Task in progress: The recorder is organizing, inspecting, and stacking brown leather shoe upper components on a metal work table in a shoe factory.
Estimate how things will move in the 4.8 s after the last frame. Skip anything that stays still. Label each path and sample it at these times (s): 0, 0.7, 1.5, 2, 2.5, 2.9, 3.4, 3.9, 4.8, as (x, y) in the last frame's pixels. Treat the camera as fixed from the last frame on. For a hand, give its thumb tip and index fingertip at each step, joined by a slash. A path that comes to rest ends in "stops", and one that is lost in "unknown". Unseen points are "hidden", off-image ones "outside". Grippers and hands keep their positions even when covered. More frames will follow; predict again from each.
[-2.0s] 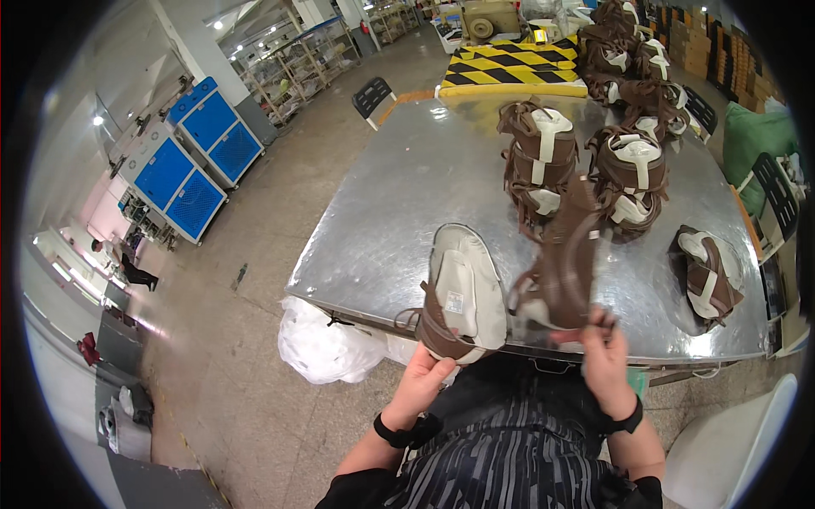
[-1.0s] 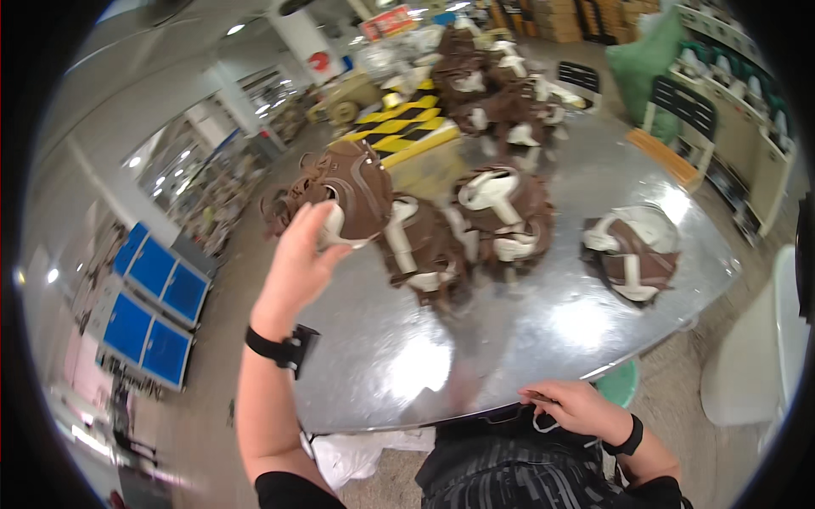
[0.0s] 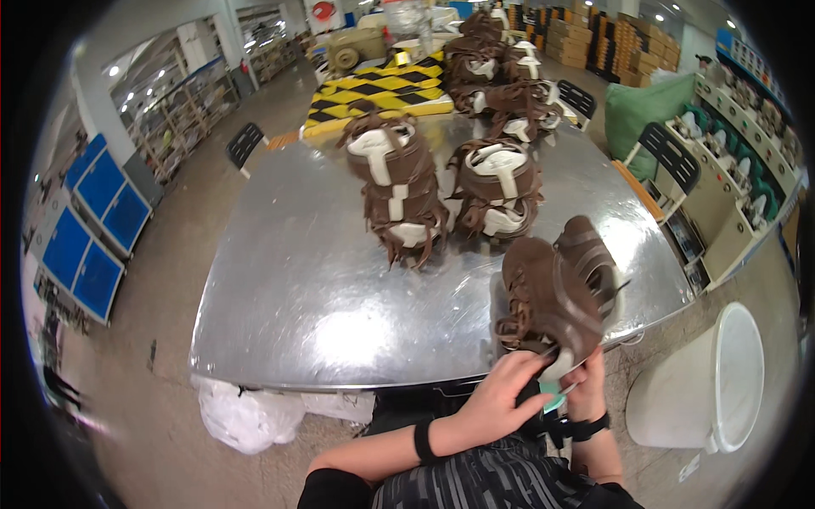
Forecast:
brown shoe upper with white lining: (548, 305) (463, 351) (403, 322) (408, 315) stops
brown shoe upper with white lining: (590, 267) (607, 326) (611, 305) (577, 313) (556, 314) stops
thread snips on a cord: hidden hidden (632, 333) (614, 290) (542, 351) (525, 352) (516, 349) (458, 346) (470, 345)
left hand: (545, 394)/(545, 359) (439, 403)/(435, 367) (363, 372)/(378, 351) (490, 335)/(491, 327) (476, 336)/(477, 336) (474, 338)/(476, 341) (468, 339)/(471, 342) (419, 316)/(431, 317) (424, 342)/(431, 347)
right hand: (599, 342)/(577, 322) (623, 340)/(601, 328) (657, 297)/(648, 293) (604, 291)/(594, 285) (552, 364)/(554, 342) (536, 367)/(538, 346) (525, 361)/(530, 349) (465, 362)/(471, 345) (467, 360)/(472, 342)

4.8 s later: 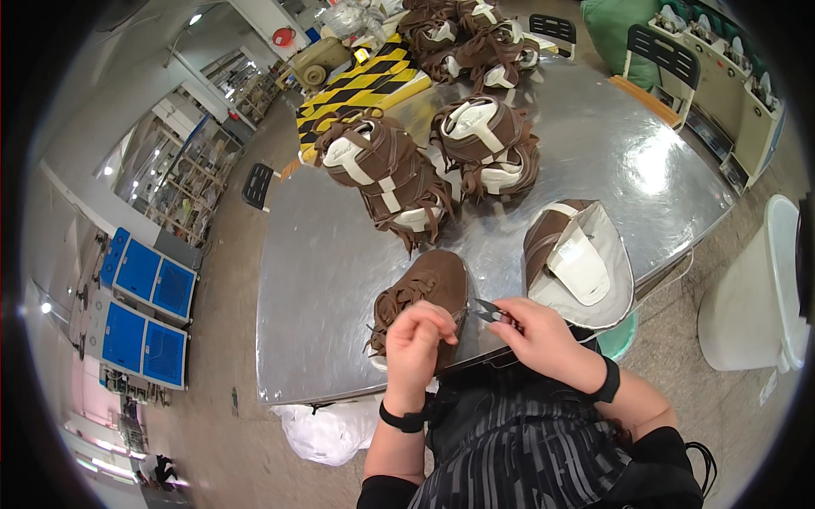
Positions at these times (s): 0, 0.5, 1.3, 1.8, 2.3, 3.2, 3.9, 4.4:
brown shoe upper with white lining: (423, 293) (423, 293) (423, 309) (353, 336) (360, 339) (296, 215) (466, 117) (467, 115)
brown shoe upper with white lining: (577, 261) (577, 261) (553, 248) (552, 238) (576, 309) (409, 312) stops
thread snips on a cord: (494, 313) (599, 369) (592, 195) (619, 216) (601, 243) (569, 285) (643, 171) (656, 178)
left hand: (439, 324)/(448, 327) (577, 375)/(587, 359) (420, 369)/(406, 359) (339, 392)/(340, 358) (371, 390)/(354, 357) (363, 294)/(344, 275) (451, 150)/(448, 128) (468, 140)/(447, 116)
right hand: (494, 330)/(497, 310) (610, 368)/(601, 357) (578, 192)/(563, 190) (616, 216)/(596, 220) (603, 323)/(590, 305) (570, 286)/(564, 265) (650, 186)/(647, 173) (544, 147)/(537, 161)

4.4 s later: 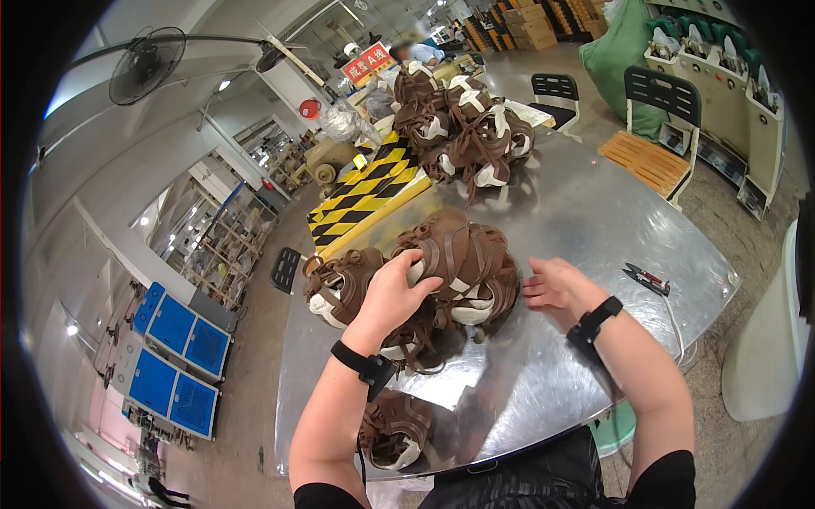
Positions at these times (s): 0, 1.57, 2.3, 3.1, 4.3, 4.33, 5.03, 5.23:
brown shoe upper with white lining: (439, 248) (429, 354) (449, 352) (439, 357) (495, 282) (502, 276) (504, 285) (504, 285)
brown shoe upper with white lining: (395, 430) (395, 430) (395, 430) (395, 430) (395, 430) (395, 430) (395, 430) (379, 437)
stack of nested brown shoe uppers: (471, 274) (495, 276) (472, 321) (493, 316) (524, 261) (530, 256) (539, 261) (542, 260)
left hand: (436, 281)/(418, 255) (433, 386)/(433, 364) (482, 398)/(476, 370) (479, 403)/(474, 374) (529, 345)/(519, 315) (531, 330)/(524, 301) (405, 439)/(395, 429) (432, 461)/(405, 448)
right hand: (526, 262)/(523, 273) (521, 275)/(513, 250) (488, 327)/(478, 304) (551, 300)/(530, 271) (542, 261)/(538, 233) (549, 253)/(545, 226) (574, 201)/(586, 172) (582, 211)/(575, 188)

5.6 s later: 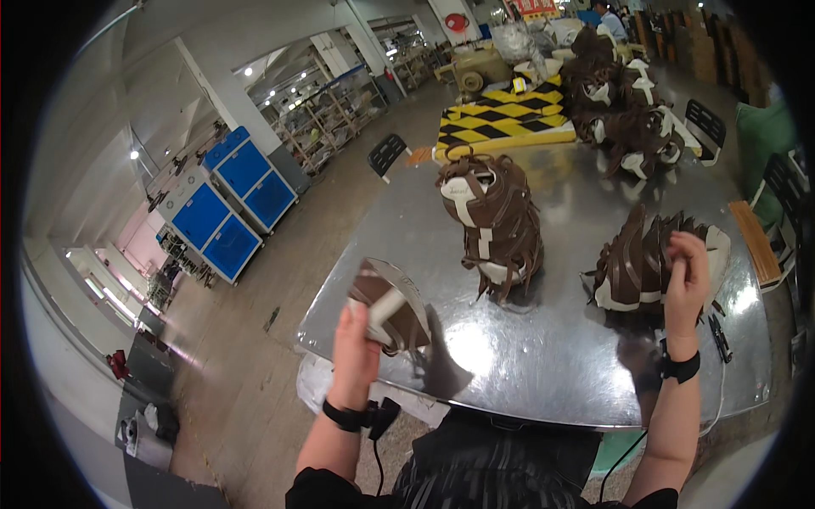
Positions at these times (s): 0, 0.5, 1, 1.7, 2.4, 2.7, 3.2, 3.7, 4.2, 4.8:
brown shoe upper with white lining: (388, 308) (426, 138) (397, 227) (355, 328) (354, 337) (354, 344) (329, 360) (319, 352) (326, 352) (342, 338)
stack of nested brown shoe uppers: (497, 229) (497, 229) (456, 242) (430, 314) (428, 323) (427, 325) (410, 333) (409, 330) (405, 333) (419, 327)
left hand: (358, 303)/(371, 289) (444, 186)/(445, 174) (411, 278)/(414, 263) (402, 388)/(404, 374) (399, 403)/(400, 386) (410, 409)/(403, 385) (388, 416)/(391, 394) (377, 406)/(378, 377) (392, 416)/(391, 388) (406, 406)/(408, 378)
right hand: (680, 255)/(673, 243) (560, 253)/(553, 243) (515, 255)/(513, 261) (502, 314)/(504, 277) (451, 374)/(433, 345) (441, 364)/(447, 359) (452, 360)/(461, 357) (449, 366)/(435, 362) (432, 369)/(417, 334) (481, 334)/(498, 289)

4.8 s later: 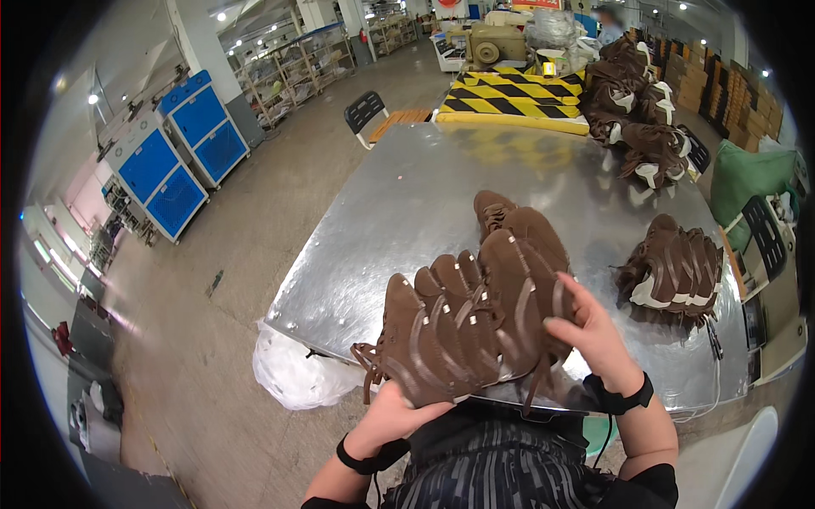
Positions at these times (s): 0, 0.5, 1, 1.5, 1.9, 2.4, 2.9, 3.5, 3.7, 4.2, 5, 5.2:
brown shoe upper with white lining: (407, 344) (357, 357) (356, 361) (355, 362) (357, 357) (356, 360) (357, 361) (357, 362) (359, 360) (386, 344) (429, 278) (434, 277)
stack of nested brown shoe uppers: (474, 318) (435, 330) (430, 329) (431, 329) (436, 323) (433, 326) (428, 333) (432, 324) (422, 331) (452, 308) (506, 257) (510, 256)
left hand: (451, 413)/(446, 378) (391, 419)/(380, 381) (388, 423)/(377, 386) (387, 427)/(377, 388) (386, 419)/(376, 379) (391, 421)/(375, 380) unknown
right hand: (549, 327)/(556, 277) (482, 328)/(484, 278) (525, 332)/(517, 309) (571, 225)/(573, 218) (525, 252)/(527, 256) (546, 248)/(542, 232) (523, 288)/(515, 276) (519, 299)/(522, 275) (478, 311)/(484, 291) (500, 316)/(507, 278) (556, 246)/(552, 235) (567, 241)/(559, 232)

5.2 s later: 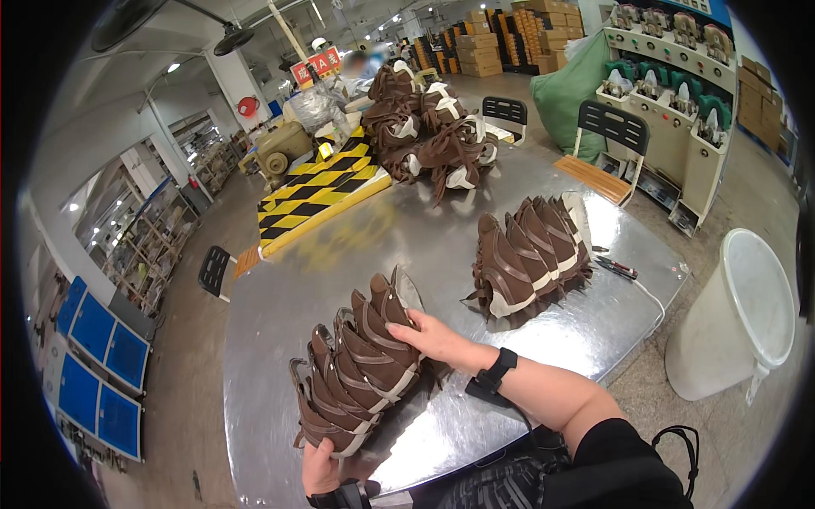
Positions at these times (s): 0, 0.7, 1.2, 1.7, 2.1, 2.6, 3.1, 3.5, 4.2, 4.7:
brown shoe upper with white lining: (318, 414) (314, 420) (319, 417) (318, 416) (315, 417) (317, 414) (313, 430) (320, 421) (323, 431) (326, 424)
stack of nested brown shoe uppers: (360, 363) (354, 370) (357, 370) (357, 364) (353, 371) (354, 372) (350, 377) (353, 374) stops
left hand: (324, 439)/(325, 413) (323, 444)/(322, 417) (338, 439)/(339, 414) (337, 436)/(341, 412) (342, 438)/(337, 409) (359, 444)/(349, 416) (356, 452)/(340, 425) (367, 442)/(358, 416) (365, 450)/(357, 425) (376, 453)/(368, 426)
right hand: (392, 324)/(390, 312) (481, 243)/(497, 211) (416, 306)/(414, 297) (405, 322)/(401, 305) (400, 332)/(398, 318) (395, 361)/(388, 336) (395, 357)/(386, 336) (395, 349)/(387, 332) (401, 347)/(392, 332) (404, 344)/(396, 333)

